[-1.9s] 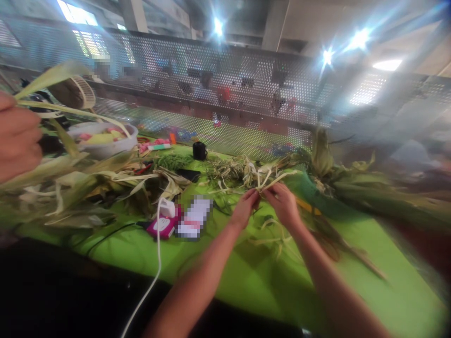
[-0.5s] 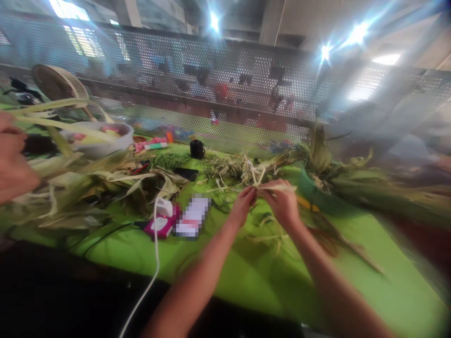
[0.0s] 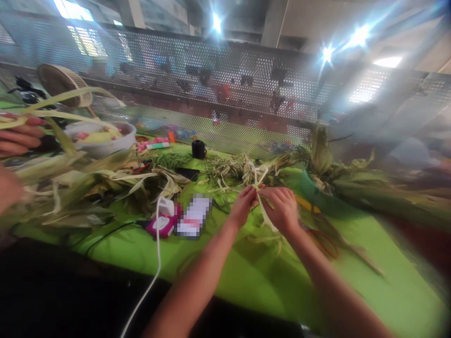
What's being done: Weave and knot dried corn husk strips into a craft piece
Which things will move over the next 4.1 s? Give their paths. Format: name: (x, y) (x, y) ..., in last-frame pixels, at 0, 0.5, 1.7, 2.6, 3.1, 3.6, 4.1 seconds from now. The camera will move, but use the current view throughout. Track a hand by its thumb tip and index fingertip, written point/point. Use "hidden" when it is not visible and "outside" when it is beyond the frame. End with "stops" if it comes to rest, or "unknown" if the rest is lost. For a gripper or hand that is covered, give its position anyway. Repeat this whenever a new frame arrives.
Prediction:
right hand: (262, 199)/(256, 192) (262, 189)/(260, 188) (260, 191)/(256, 188) (258, 193)/(253, 188) (260, 194)/(257, 189) (261, 188)/(259, 186) (260, 188)/(258, 189)

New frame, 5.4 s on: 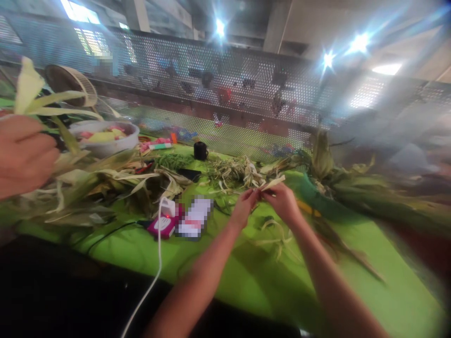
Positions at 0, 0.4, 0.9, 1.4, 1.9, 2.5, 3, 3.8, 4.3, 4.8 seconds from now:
left hand: (260, 190)/(263, 194) (260, 190)/(260, 197) (262, 191)/(264, 197) (260, 189)/(260, 197) (260, 189)/(258, 196) (262, 191)/(258, 195) (259, 189)/(254, 195) (254, 188)/(249, 194) stops
right hand: (263, 193)/(259, 194) (262, 191)/(265, 192) (265, 189)/(265, 187) (266, 191)/(265, 188) (264, 188)/(268, 191) (261, 188)/(263, 191) (259, 187)/(256, 188) (265, 192)/(261, 186) (256, 196)/(257, 195) (259, 192)/(259, 194)

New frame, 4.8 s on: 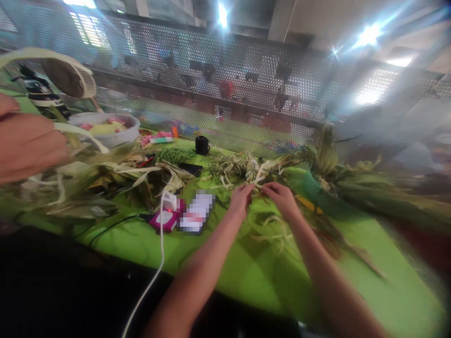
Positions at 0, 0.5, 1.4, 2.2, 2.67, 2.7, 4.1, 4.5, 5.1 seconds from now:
woven corn husk strips: (256, 185) (256, 185) (259, 184) (256, 185) (257, 186) (257, 186) (260, 193) stops
left hand: (258, 183)/(252, 188) (257, 184)/(251, 190) (264, 189)/(261, 193) (257, 184)/(253, 188) (258, 185)/(254, 188) (258, 185)/(254, 187) (262, 192)/(258, 194) stops
right hand: (262, 187)/(261, 190) (263, 188)/(261, 190) (258, 182)/(261, 183) (259, 190)/(260, 193) (260, 192)/(261, 195) (260, 192)/(261, 196) (267, 199)/(262, 194) stops

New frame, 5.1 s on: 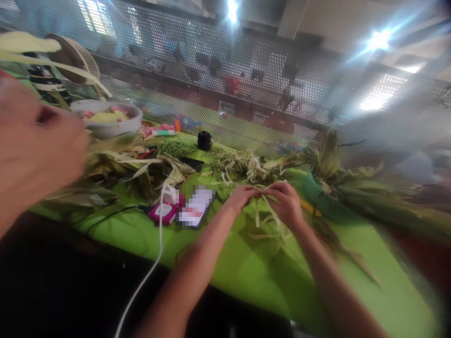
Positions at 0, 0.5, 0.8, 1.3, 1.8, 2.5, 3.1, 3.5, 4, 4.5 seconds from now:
right hand: (267, 197)/(262, 191) (267, 196)/(263, 193) (269, 197)/(265, 191) (270, 198)/(267, 192) (268, 199)/(264, 192) (270, 196)/(267, 192) (269, 193)/(269, 191) (266, 191)/(267, 190) (266, 191)/(266, 191) (266, 187)/(264, 186)

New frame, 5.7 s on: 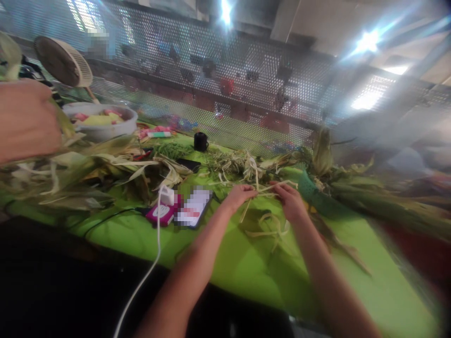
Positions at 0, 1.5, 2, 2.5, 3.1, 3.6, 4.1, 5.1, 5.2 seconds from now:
right hand: (275, 186)/(272, 184) (258, 190)/(259, 190) (257, 189)/(256, 190) (256, 183)/(257, 186) (261, 184)/(261, 186) (263, 188)/(263, 190) stops

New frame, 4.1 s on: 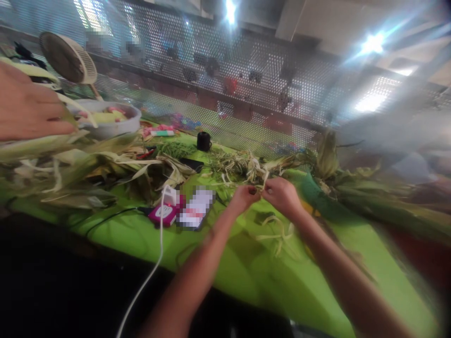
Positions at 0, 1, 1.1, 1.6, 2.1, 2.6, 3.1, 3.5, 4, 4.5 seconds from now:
left hand: (260, 195)/(256, 199) (267, 196)/(261, 197) (268, 197)/(261, 198) (269, 197)/(261, 199) (267, 196)/(262, 196) (266, 196)/(263, 196) (266, 195)/(260, 197) stops
right hand: (267, 190)/(268, 194) (265, 191)/(267, 194) (265, 191)/(267, 195) (266, 192)/(266, 196) (264, 192)/(265, 194) (268, 190)/(268, 190) (265, 190)/(266, 192) (269, 188)/(270, 189) (279, 180)/(280, 183) (275, 182)/(276, 185)

